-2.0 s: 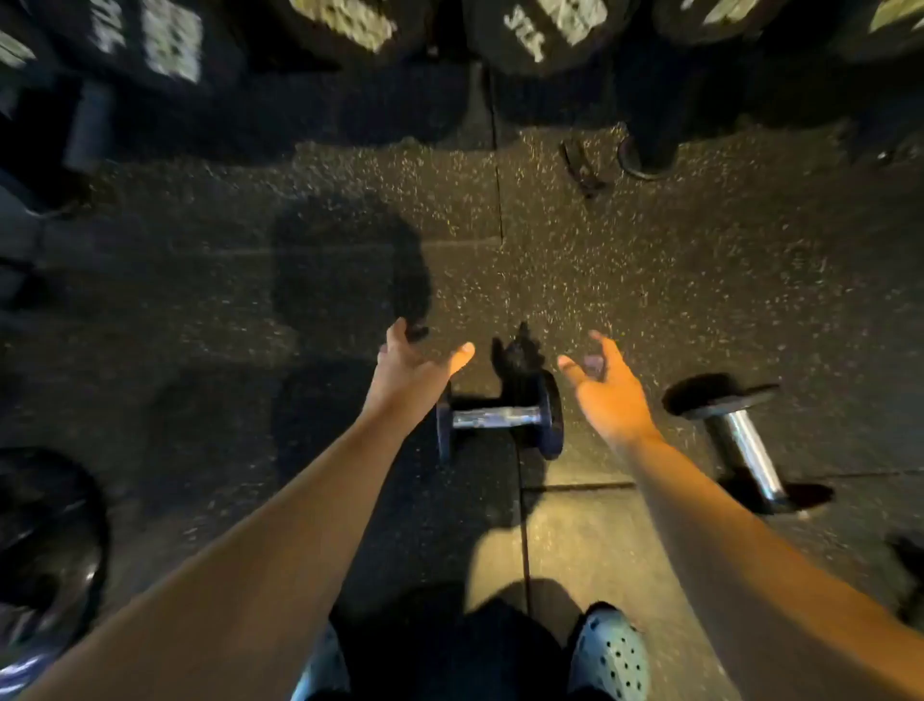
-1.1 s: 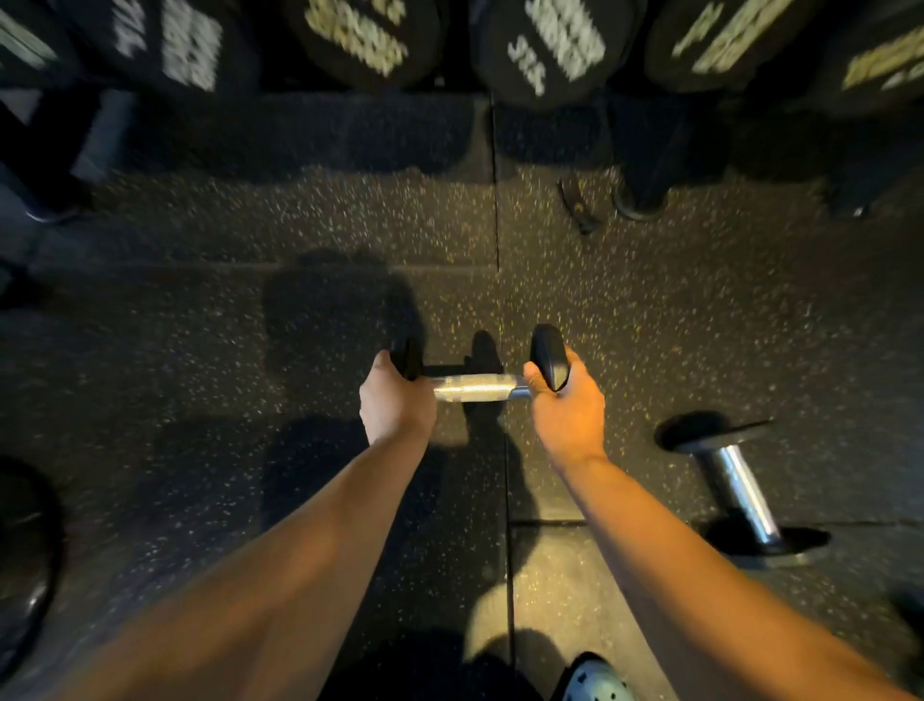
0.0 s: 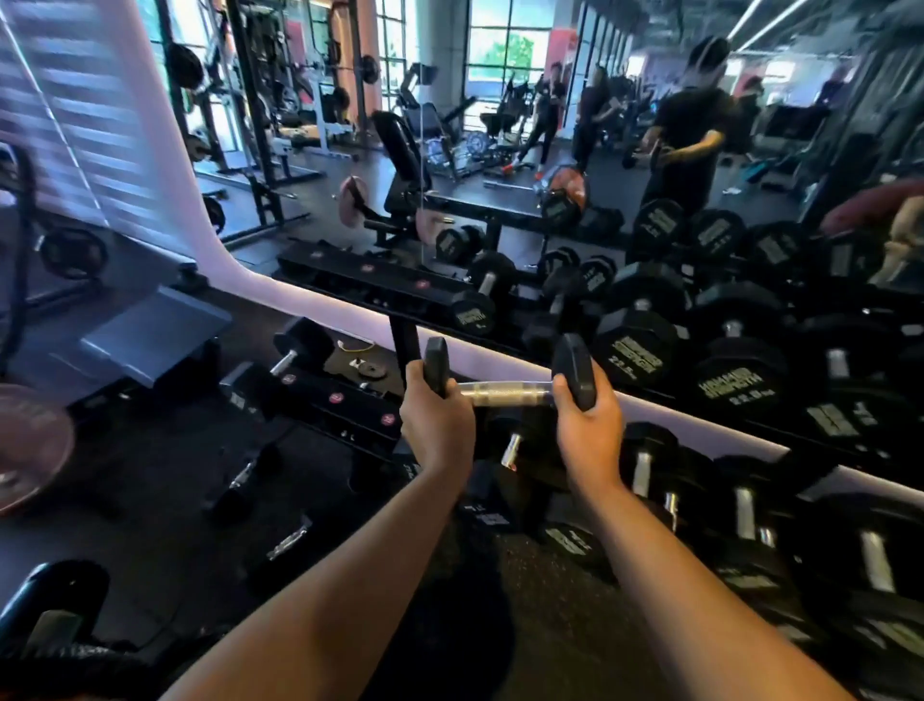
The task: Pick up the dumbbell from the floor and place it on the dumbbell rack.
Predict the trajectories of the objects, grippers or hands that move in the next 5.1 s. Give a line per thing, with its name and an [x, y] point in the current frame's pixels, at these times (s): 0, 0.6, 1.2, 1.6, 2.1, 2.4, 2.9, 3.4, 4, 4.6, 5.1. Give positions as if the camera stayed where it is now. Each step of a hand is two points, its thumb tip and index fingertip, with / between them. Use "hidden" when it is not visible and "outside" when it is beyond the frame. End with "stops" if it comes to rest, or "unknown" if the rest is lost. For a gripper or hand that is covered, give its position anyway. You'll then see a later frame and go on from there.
small round black dumbbell: [504, 393] [372, 255] [353, 203] [325, 191] [312, 204] [311, 218] [311, 225] [311, 217] [326, 202] hidden hidden
left hand: [446, 383]/[441, 376] [336, 271]/[330, 260] [326, 225]/[320, 218] [303, 205]/[297, 205] [293, 217]/[290, 222] [297, 234]/[292, 239] [298, 238]/[294, 246] [302, 223]/[282, 235] [412, 195]/[412, 194] [604, 256]/[617, 250] [799, 465]/[841, 468]
right hand: [558, 377]/[576, 355] [412, 253]/[421, 244] [376, 205]/[376, 198] [347, 196]/[348, 190] [331, 210]/[331, 205] [328, 220]/[327, 216] [327, 228]/[326, 223] [327, 211]/[329, 214] [433, 190]/[432, 191] [639, 272]/[642, 276] [843, 513]/[864, 529]

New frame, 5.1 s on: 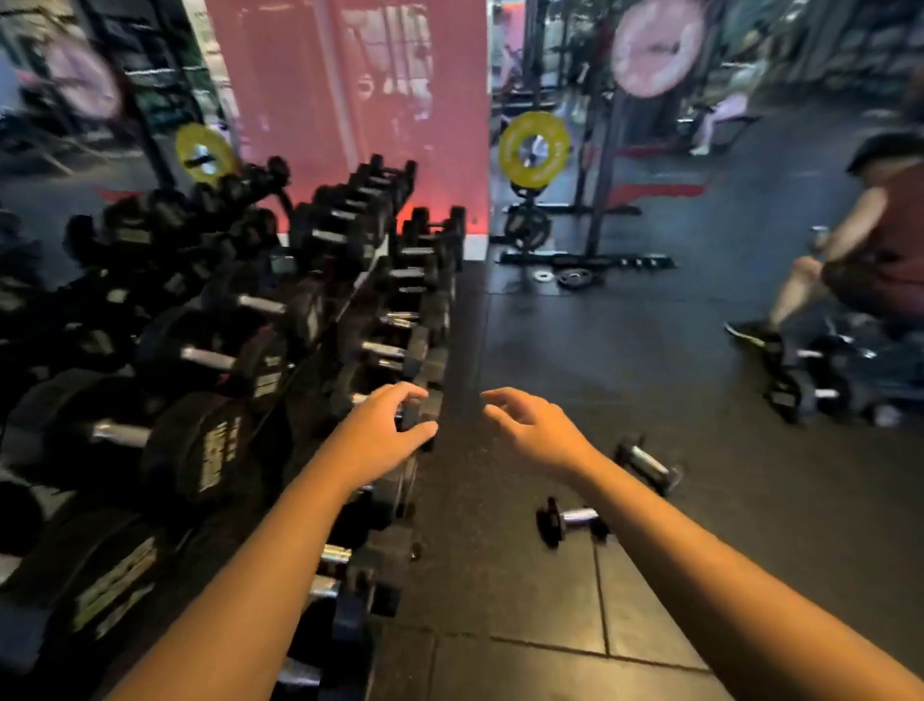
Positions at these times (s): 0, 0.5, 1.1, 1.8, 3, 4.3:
small round black dumbbell: [577, 517] [577, 517] [577, 517] [580, 510] [571, 363] outside
left hand: [443, 424]/[437, 396] [535, 381]/[521, 357] [588, 384]/[559, 375] [570, 494]/[544, 486] [546, 353]/[531, 340] outside
right hand: [490, 408]/[484, 400] [558, 379]/[557, 374] [630, 396]/[630, 394] [588, 489]/[594, 484] [597, 348]/[602, 348] [44, 473]/[53, 450]

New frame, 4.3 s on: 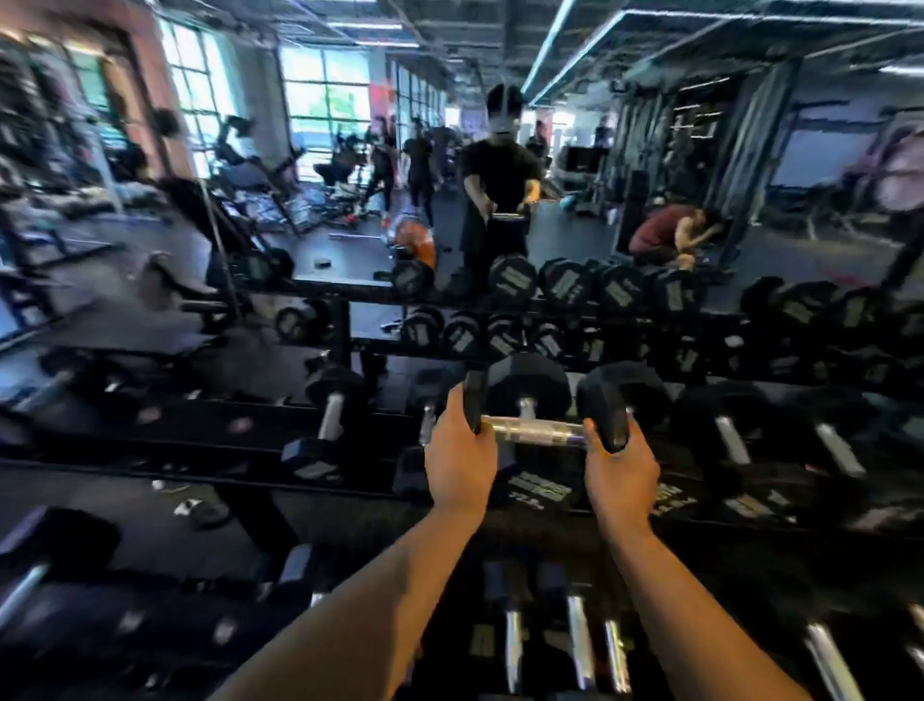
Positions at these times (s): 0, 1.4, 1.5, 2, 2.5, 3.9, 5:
small round black dumbbell: [537, 432] [119, 375] [120, 380] [139, 396] [143, 398] hidden hidden
left hand: [485, 418]/[467, 384] [77, 385]/[41, 381] [82, 392]/[46, 391] [114, 407]/[79, 409] [122, 407]/[85, 416] [588, 447]/[585, 425] unknown
right hand: [590, 419]/[606, 411] [141, 344]/[149, 337] [140, 349]/[149, 342] [156, 371]/[162, 366] [158, 373]/[165, 372] [639, 484]/[641, 471] unknown

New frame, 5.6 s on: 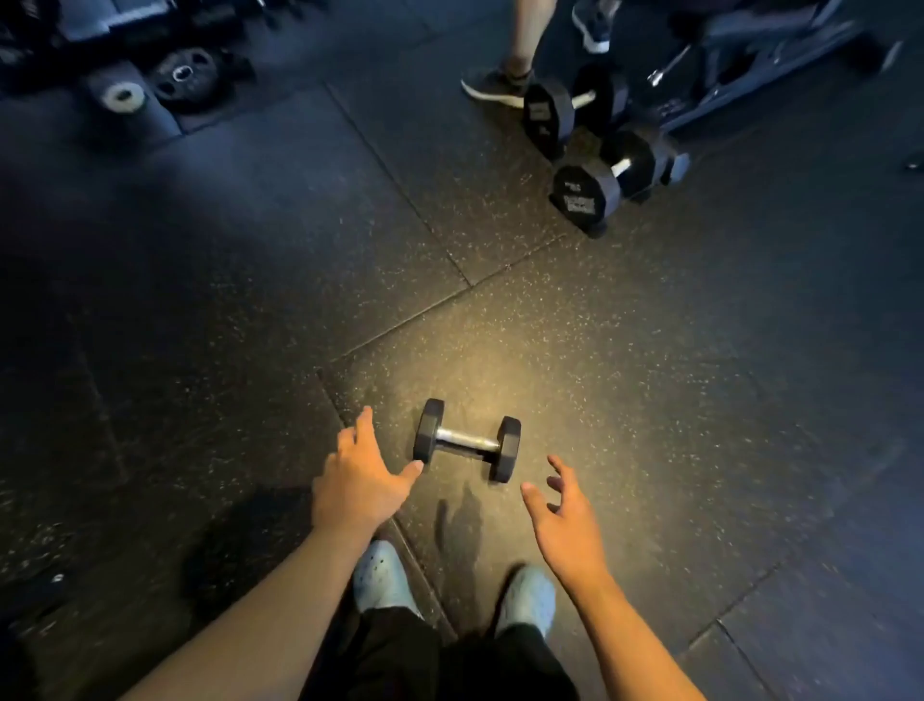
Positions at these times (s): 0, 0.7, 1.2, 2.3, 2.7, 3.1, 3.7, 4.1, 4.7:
left hand: [422, 458]/[363, 406] [455, 419]/[426, 401] [436, 427]/[421, 413] unknown
right hand: [521, 482]/[545, 453] [496, 432]/[518, 429] [496, 442]/[511, 430] unknown

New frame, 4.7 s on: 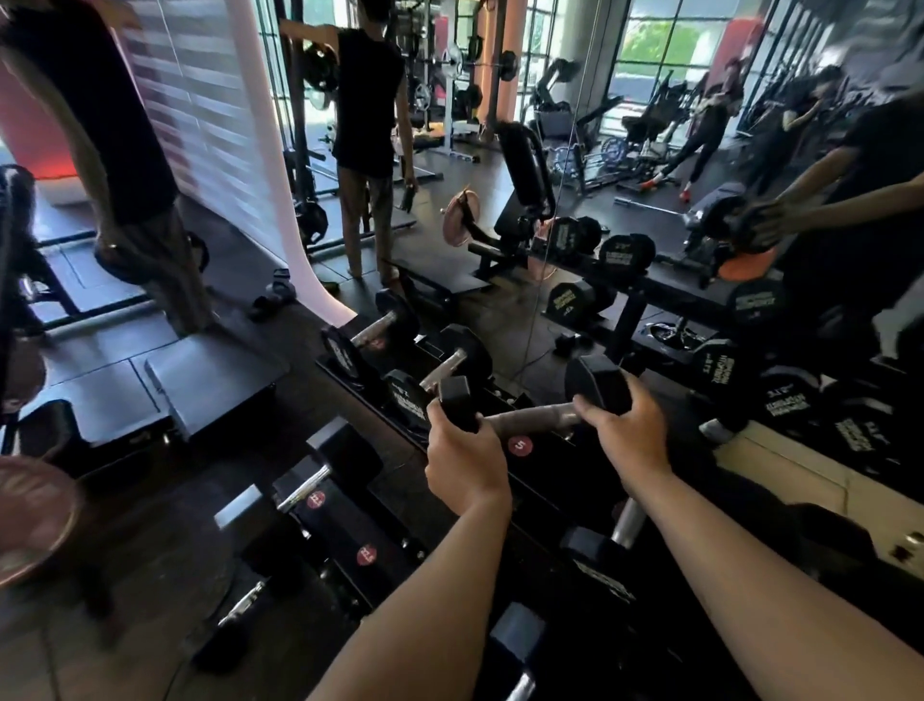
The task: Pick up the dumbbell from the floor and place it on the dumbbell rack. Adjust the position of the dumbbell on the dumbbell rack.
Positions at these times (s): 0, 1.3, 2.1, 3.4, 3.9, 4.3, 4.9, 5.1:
black hex dumbbell: [533, 419] [519, 421] [509, 409] hidden hidden hidden [487, 398] [487, 398]
left hand: [475, 414]/[448, 407] [506, 445]/[460, 453] [459, 392]/[415, 419] [344, 325]/[326, 324] [340, 329]/[328, 328] [349, 315]/[315, 333] [411, 368]/[403, 365] [403, 368]/[398, 368]
right hand: [572, 395]/[598, 370] [539, 403]/[539, 377] [517, 374]/[532, 349] [381, 286]/[388, 298] [381, 289]/[382, 300] [390, 288]/[393, 301] [445, 320]/[461, 330] [440, 320]/[451, 331]

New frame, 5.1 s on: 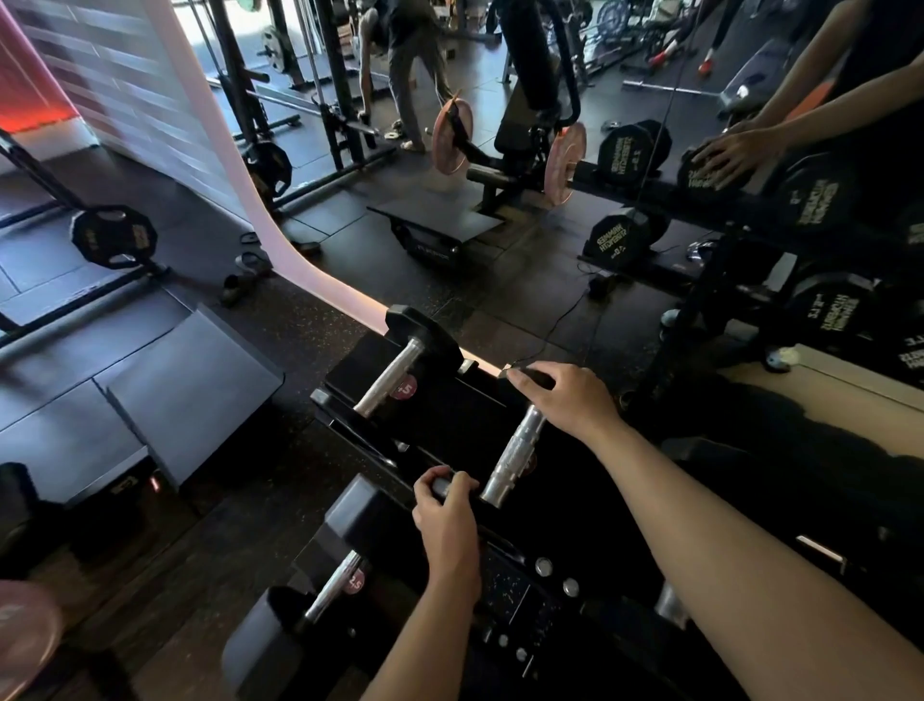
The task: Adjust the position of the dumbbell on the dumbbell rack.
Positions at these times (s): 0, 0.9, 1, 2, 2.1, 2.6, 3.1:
small round black dumbbell: [513, 455] [516, 454] [518, 456] [534, 466] stops
black hex dumbbell: [674, 598] [674, 598] [674, 598] [740, 592] [743, 596] [744, 598] [751, 608]
left hand: [471, 474]/[458, 465] [474, 468]/[440, 466] [479, 468]/[433, 479] [652, 594]/[605, 578] [655, 599]/[603, 582] [645, 596]/[606, 578] [648, 575]/[572, 568]
right hand: [515, 369]/[527, 371] [524, 374]/[533, 375] [553, 382]/[555, 387] [695, 471]/[679, 431] [695, 474]/[678, 436] [694, 471]/[682, 434] [702, 488]/[700, 426]

